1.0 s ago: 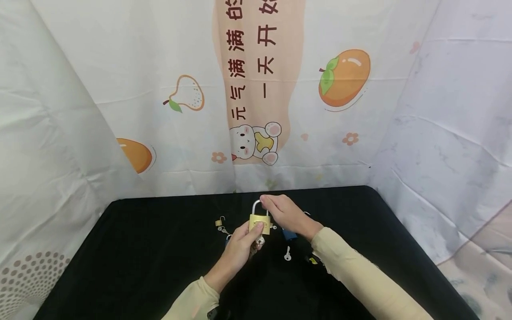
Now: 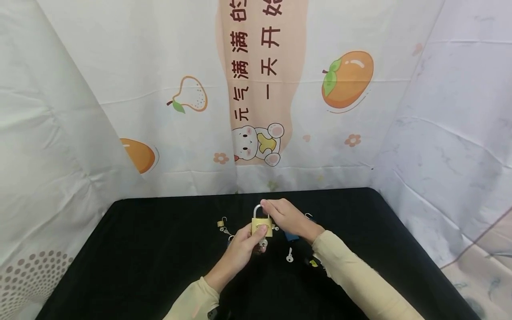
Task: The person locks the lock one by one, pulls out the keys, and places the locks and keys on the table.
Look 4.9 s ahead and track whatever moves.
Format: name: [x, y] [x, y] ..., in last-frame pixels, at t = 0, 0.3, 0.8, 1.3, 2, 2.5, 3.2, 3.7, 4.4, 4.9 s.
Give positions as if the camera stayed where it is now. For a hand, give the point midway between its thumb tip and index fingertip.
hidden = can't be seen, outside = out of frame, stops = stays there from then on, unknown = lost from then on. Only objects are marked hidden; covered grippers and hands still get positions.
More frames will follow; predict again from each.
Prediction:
large brass padlock: [262, 224] [259, 225] [257, 223] [257, 222] [256, 218] [257, 213] [256, 213] [256, 213] [269, 194] [264, 203]
bunch of silver keys: [262, 244] [264, 246] [264, 246] [265, 246] [262, 245] [260, 244] [259, 234] [259, 233] [267, 253] [255, 250]
left hand: [272, 231] [272, 234] [270, 234] [269, 235] [267, 234] [269, 237] [266, 239] [265, 238] [274, 268] [265, 260]
right hand: [271, 212] [275, 212] [270, 219] [264, 223] [260, 220] [261, 214] [260, 211] [260, 212] [274, 192] [270, 202]

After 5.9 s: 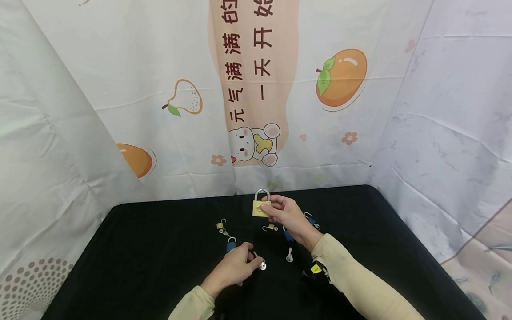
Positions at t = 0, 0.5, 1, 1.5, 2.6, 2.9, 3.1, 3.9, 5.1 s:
large brass padlock: [262, 205] [257, 211] [250, 221] [250, 226] [249, 234] stops
left hand: [262, 256] [255, 229] [252, 227] [251, 231] [255, 239] [254, 238] [257, 229] [268, 230] [270, 235]
right hand: [266, 204] [262, 210] [258, 218] [259, 222] [261, 229] [262, 227] [266, 214] [277, 223] [276, 231]

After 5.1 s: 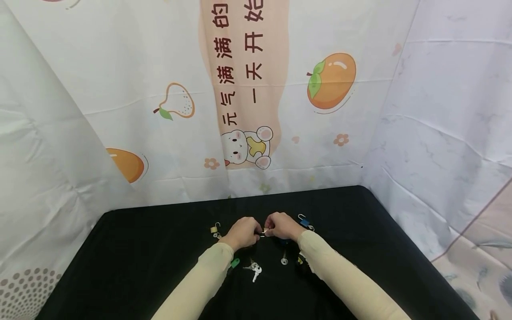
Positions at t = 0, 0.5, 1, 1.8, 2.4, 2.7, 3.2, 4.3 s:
small brass padlock: [264, 233] [264, 232] [266, 227] [264, 226] [264, 225] [264, 226] [263, 226] [257, 220]
left hand: [264, 238] [265, 238] [266, 235] [261, 236] [262, 236] [261, 234] [262, 235] [260, 226]

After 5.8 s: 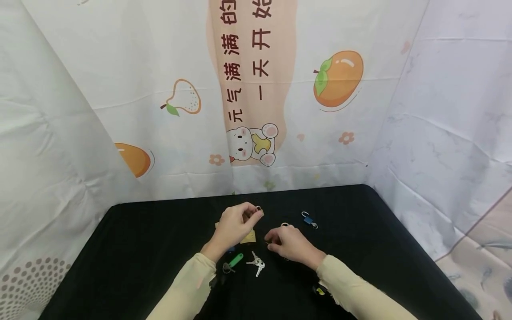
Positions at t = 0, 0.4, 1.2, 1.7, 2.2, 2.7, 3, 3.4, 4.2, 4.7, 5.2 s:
small brass padlock: [258, 210] [259, 222] [265, 222] [265, 229] stops
small blue padlock: [308, 219] [308, 219] [308, 219] [308, 219] [308, 219] [308, 219] [308, 219] [308, 219] [305, 223] [303, 222] [287, 232]
left hand: [265, 215] [265, 226] [268, 225] [267, 234] [269, 236] [268, 235] [288, 233] [317, 236] [310, 228] [307, 226] [294, 246]
right hand: [271, 245] [273, 246] [272, 225] [274, 231] [276, 230] [286, 220] [310, 207] [313, 210] [310, 217] [309, 215] [297, 229]

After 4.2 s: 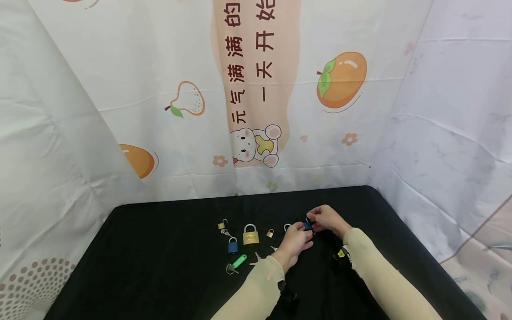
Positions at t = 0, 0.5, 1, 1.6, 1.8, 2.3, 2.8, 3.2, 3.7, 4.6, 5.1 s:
small blue padlock: [308, 224] [306, 223] [290, 233] [278, 239] [281, 241] [280, 240] [280, 236] [281, 239] [280, 233] [286, 226] [289, 221]
left hand: [313, 229] [310, 227] [297, 247] [286, 252] [286, 256] [283, 252] [284, 249] [284, 252] [286, 247] [290, 243] [293, 241]
right hand: [313, 218] [312, 216] [300, 230] [291, 234] [291, 236] [290, 236] [290, 236] [291, 234] [290, 233] [292, 228] [291, 226]

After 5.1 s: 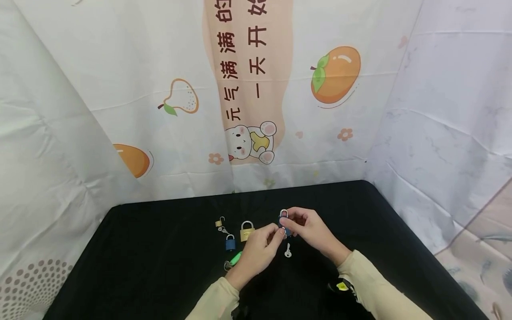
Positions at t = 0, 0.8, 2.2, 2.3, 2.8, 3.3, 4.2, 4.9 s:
small blue padlock: [284, 218] [304, 197] [303, 211] [304, 212] [303, 220] [302, 222] [302, 227] [290, 233]
small silver key: [283, 228] [296, 238] hidden hidden hidden hidden hidden [298, 242]
left hand: [289, 238] [302, 246] [308, 249] [309, 246] [305, 222] [308, 225] [312, 231] [259, 228]
right hand: [287, 223] [308, 199] [307, 210] [308, 212] [307, 220] [307, 222] [308, 224] [283, 214]

